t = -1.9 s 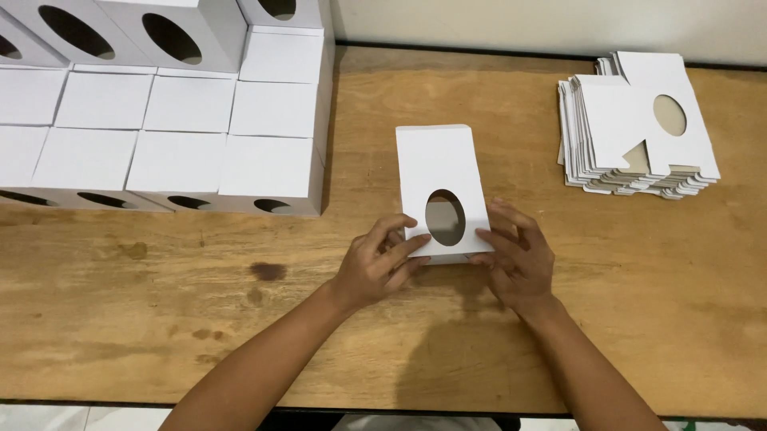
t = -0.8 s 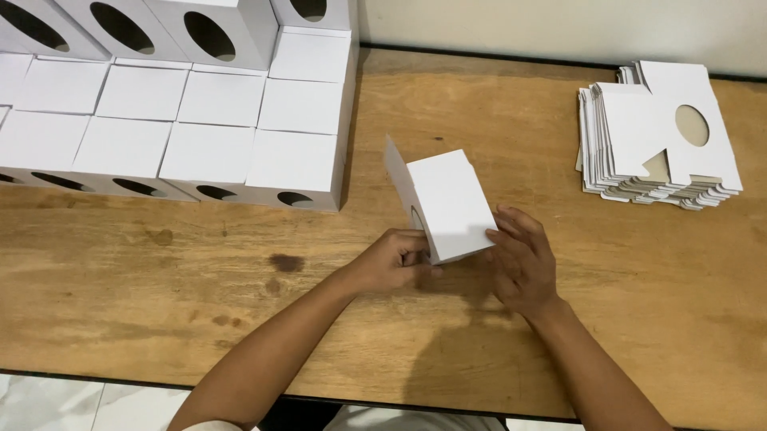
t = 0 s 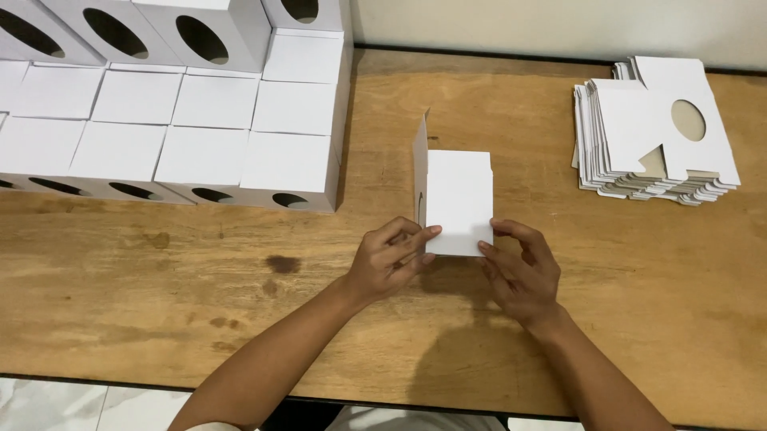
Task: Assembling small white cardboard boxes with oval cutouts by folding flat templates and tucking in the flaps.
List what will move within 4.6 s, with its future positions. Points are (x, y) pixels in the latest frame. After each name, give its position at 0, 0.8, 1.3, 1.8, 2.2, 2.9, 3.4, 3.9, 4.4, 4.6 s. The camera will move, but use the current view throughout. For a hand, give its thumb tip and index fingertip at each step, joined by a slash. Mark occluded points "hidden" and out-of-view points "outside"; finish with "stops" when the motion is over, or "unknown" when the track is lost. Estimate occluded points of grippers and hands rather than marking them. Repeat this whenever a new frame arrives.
white cardboard box with oval cutout: (457, 204) (461, 203) (449, 224) (446, 222) (446, 222) (445, 225) (449, 234) (449, 234) (448, 229) (447, 226)
left hand: (433, 251)/(440, 228) (419, 255)/(421, 256) (442, 279)/(407, 251) (448, 281)/(419, 257) (444, 274)/(403, 263) (448, 280)/(414, 278) (451, 289)/(432, 282) (452, 290)/(433, 284) (449, 284)/(427, 277) (445, 279)/(422, 276)
right hand: (481, 255)/(481, 244) (480, 250)/(489, 235) (465, 264)/(463, 256) (463, 269)/(463, 265) (472, 263)/(463, 268) (489, 255)/(484, 257) (476, 275)/(478, 282) (461, 281)/(475, 281) (492, 263)/(487, 258) (482, 269)/(482, 267)

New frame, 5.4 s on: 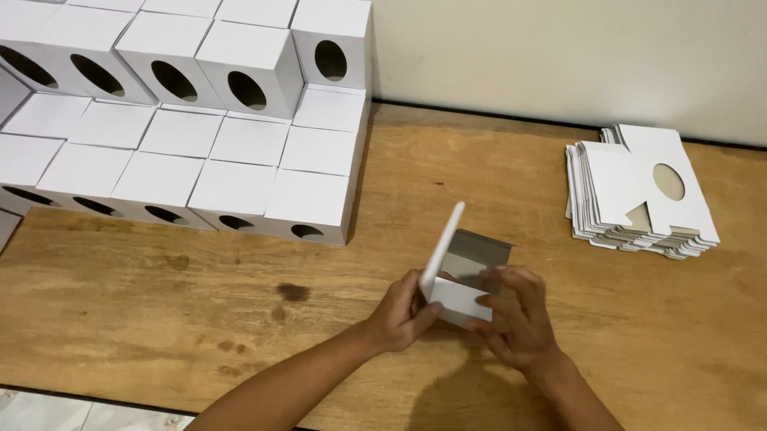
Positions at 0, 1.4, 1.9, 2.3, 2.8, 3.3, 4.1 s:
white cardboard box with oval cutout: (465, 278) (450, 275) (454, 271) (450, 266) (446, 273) (448, 272) (451, 297)
left hand: (441, 303)/(447, 279) (441, 333)/(435, 307) (453, 312)/(432, 318) (450, 304)/(449, 293) (445, 315)/(445, 296) (410, 272)/(414, 245) (426, 297)/(428, 268)
right hand: (473, 322)/(483, 303) (480, 306)/(470, 296) (497, 302)/(475, 309) (482, 311)/(469, 307) (475, 304)/(494, 291) (481, 303)/(502, 282) (470, 349)/(467, 297)

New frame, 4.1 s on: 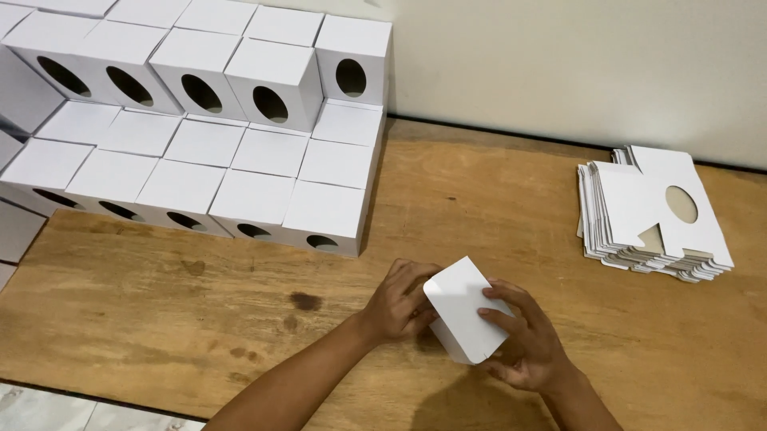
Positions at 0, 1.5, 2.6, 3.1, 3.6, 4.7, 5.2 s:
white cardboard box with oval cutout: (465, 311) (471, 296) (474, 297) (475, 297) (480, 299) (487, 295) (473, 289)
left hand: (440, 310)/(442, 282) (456, 330)/(459, 284) (449, 329)/(456, 278) (440, 313)/(454, 282) (465, 338)/(468, 285) (465, 346)/(459, 288) (457, 328)/(454, 310)
right hand: (483, 364)/(481, 312) (497, 326)/(478, 310) (482, 336)/(481, 316) (485, 328)/(476, 316) (483, 327)/(477, 318) (497, 334)/(491, 312) (526, 309)/(498, 295)

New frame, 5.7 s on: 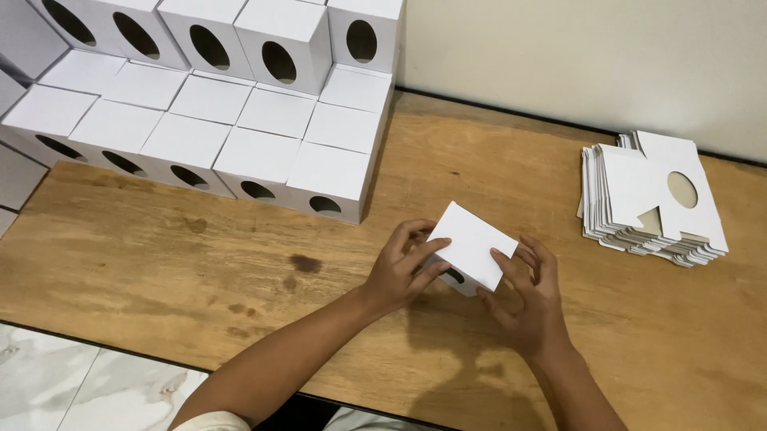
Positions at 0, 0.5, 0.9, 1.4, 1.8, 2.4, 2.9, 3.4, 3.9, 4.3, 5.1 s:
white cardboard box with oval cutout: (471, 248) (454, 164) (368, 72) (357, 56) stops
left hand: (447, 264)/(451, 239) (417, 181)/(429, 159) (332, 81)/(346, 53) (308, 82)/(319, 26) (304, 82)/(314, 27) (341, 92)/(368, 50) (556, 207)/(576, 163) (606, 271)/(610, 227) (603, 279)/(609, 223) (602, 279)/(606, 221) (597, 270)/(606, 216)
right hand: (482, 290)/(493, 248) (475, 204)/(487, 163) (394, 91)/(396, 57) (381, 71)/(380, 38) (379, 71)/(375, 40) (368, 84)/(400, 22) (554, 203)/(565, 169) (607, 237)/(607, 217) (615, 228)/(617, 211) (606, 229)/(614, 215) (664, 229)/(665, 201)

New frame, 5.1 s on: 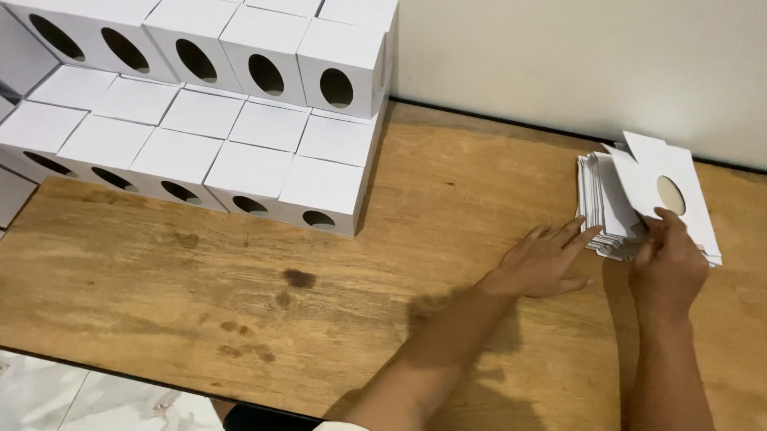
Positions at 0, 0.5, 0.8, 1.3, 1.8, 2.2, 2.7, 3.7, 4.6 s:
flat white cardboard box template: (659, 192) (650, 178) (542, 207) (463, 229) (476, 235) (489, 231) (504, 226) (493, 236) (463, 239)
left hand: (593, 281)/(601, 226) (574, 224)/(567, 198) (505, 214)/(499, 194) (421, 225)/(448, 221) (460, 257)/(444, 267) (480, 278)/(461, 242) (480, 301)/(483, 257) (477, 296)/(481, 264) (483, 324)/(481, 280)
right hand: (659, 239)/(659, 211) (755, 244)/outside (593, 260)/(629, 235) (517, 271)/(513, 247) (511, 281)/(529, 246) (516, 280)/(556, 251) (546, 263)/(571, 236) (520, 271)/(527, 247) (495, 306)/(495, 264)

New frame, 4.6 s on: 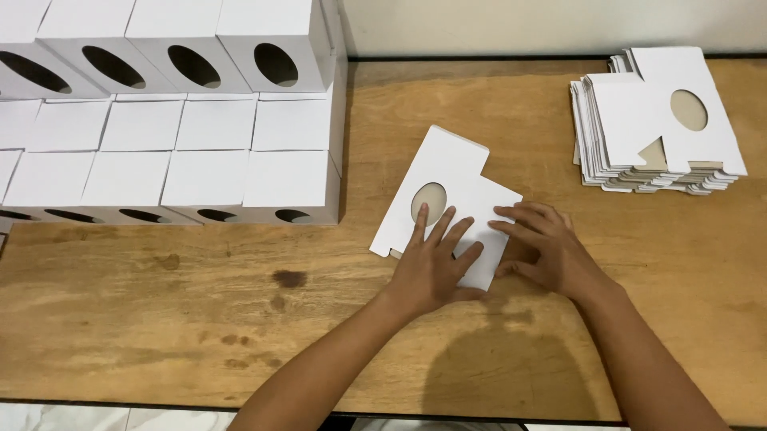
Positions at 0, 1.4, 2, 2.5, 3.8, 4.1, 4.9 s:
flat white cardboard box template: (449, 213) (474, 216) (490, 166) (485, 169) (462, 179) (467, 187) (458, 199)
left hand: (488, 293)/(480, 247) (474, 270)/(485, 252) (444, 149)/(447, 150) (430, 166)/(432, 192) (433, 163)/(427, 164) (440, 168)/(435, 176) (449, 183)/(433, 197)
right hand: (499, 270)/(492, 227) (540, 223)/(523, 229) (540, 145)/(534, 137) (579, 143)/(539, 146) (528, 139)/(502, 151) (512, 152)/(503, 153) (492, 165)/(483, 171)

